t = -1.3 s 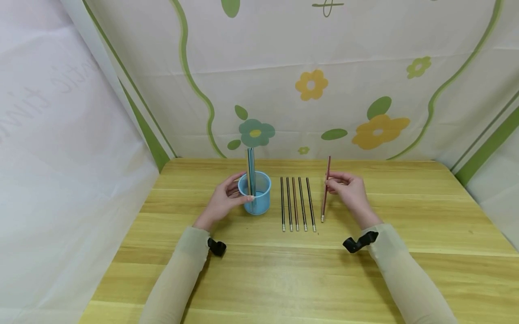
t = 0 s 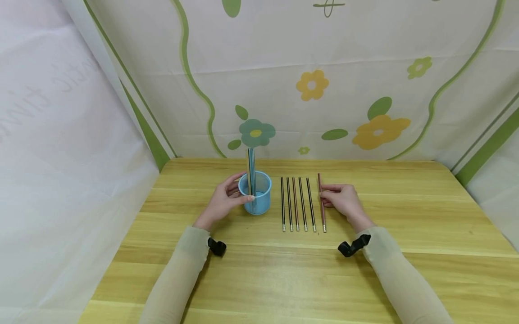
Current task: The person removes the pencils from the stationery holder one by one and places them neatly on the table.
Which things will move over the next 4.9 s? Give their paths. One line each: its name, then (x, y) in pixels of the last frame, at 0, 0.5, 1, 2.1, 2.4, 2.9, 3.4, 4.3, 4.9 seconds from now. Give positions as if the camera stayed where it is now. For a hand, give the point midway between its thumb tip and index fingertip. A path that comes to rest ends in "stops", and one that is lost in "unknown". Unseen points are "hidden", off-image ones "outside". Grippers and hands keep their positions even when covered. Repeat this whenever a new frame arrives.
right hand: (322, 191) (321, 192) (320, 194) (320, 193) (320, 193) (321, 192) (321, 183) (309, 170) (280, 176)

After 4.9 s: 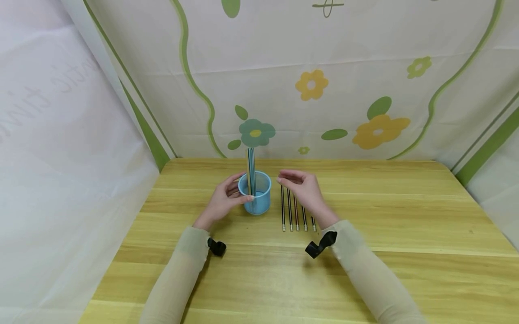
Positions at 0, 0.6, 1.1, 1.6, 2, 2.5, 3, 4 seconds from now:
right hand: (280, 176) (259, 168) (253, 169) (252, 169) (252, 170) (252, 170) (254, 170) (258, 165)

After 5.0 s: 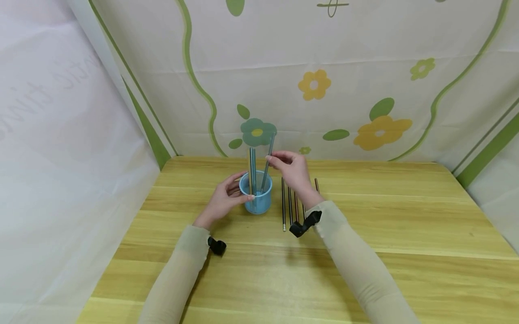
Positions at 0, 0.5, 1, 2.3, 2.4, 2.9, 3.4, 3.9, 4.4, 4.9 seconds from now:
blue striped pencil: (268, 166) (272, 160) (282, 154) (309, 149) (310, 152) (317, 161) (322, 169) (328, 174) (334, 178) (337, 184)
right hand: (268, 155) (273, 152) (284, 146) (311, 142) (312, 145) (319, 153) (325, 160) (331, 166) (338, 170) (341, 175)

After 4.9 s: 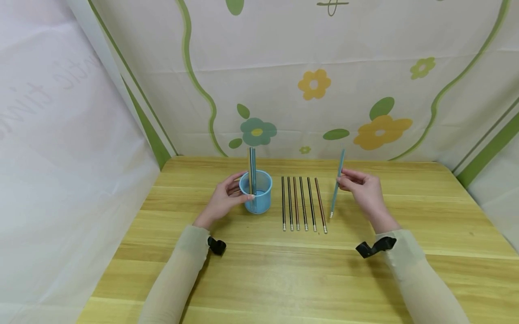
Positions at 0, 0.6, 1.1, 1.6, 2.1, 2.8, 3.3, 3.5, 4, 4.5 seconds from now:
blue striped pencil: (337, 184) (336, 190) (333, 197) (331, 199) (331, 202) stops
right hand: (341, 174) (340, 180) (335, 187) (333, 190) (332, 193) stops

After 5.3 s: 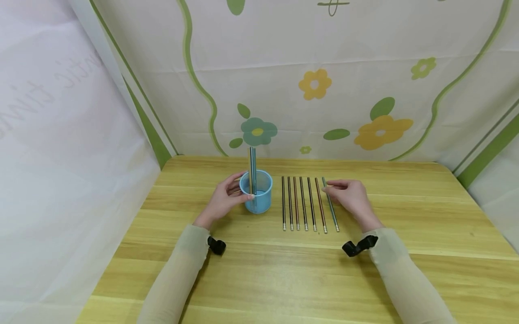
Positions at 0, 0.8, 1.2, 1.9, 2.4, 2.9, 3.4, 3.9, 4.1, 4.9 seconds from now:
right hand: (327, 186) (299, 177) (280, 172) (259, 166) (253, 170) (253, 170) (255, 169) (257, 166) (258, 165) unknown

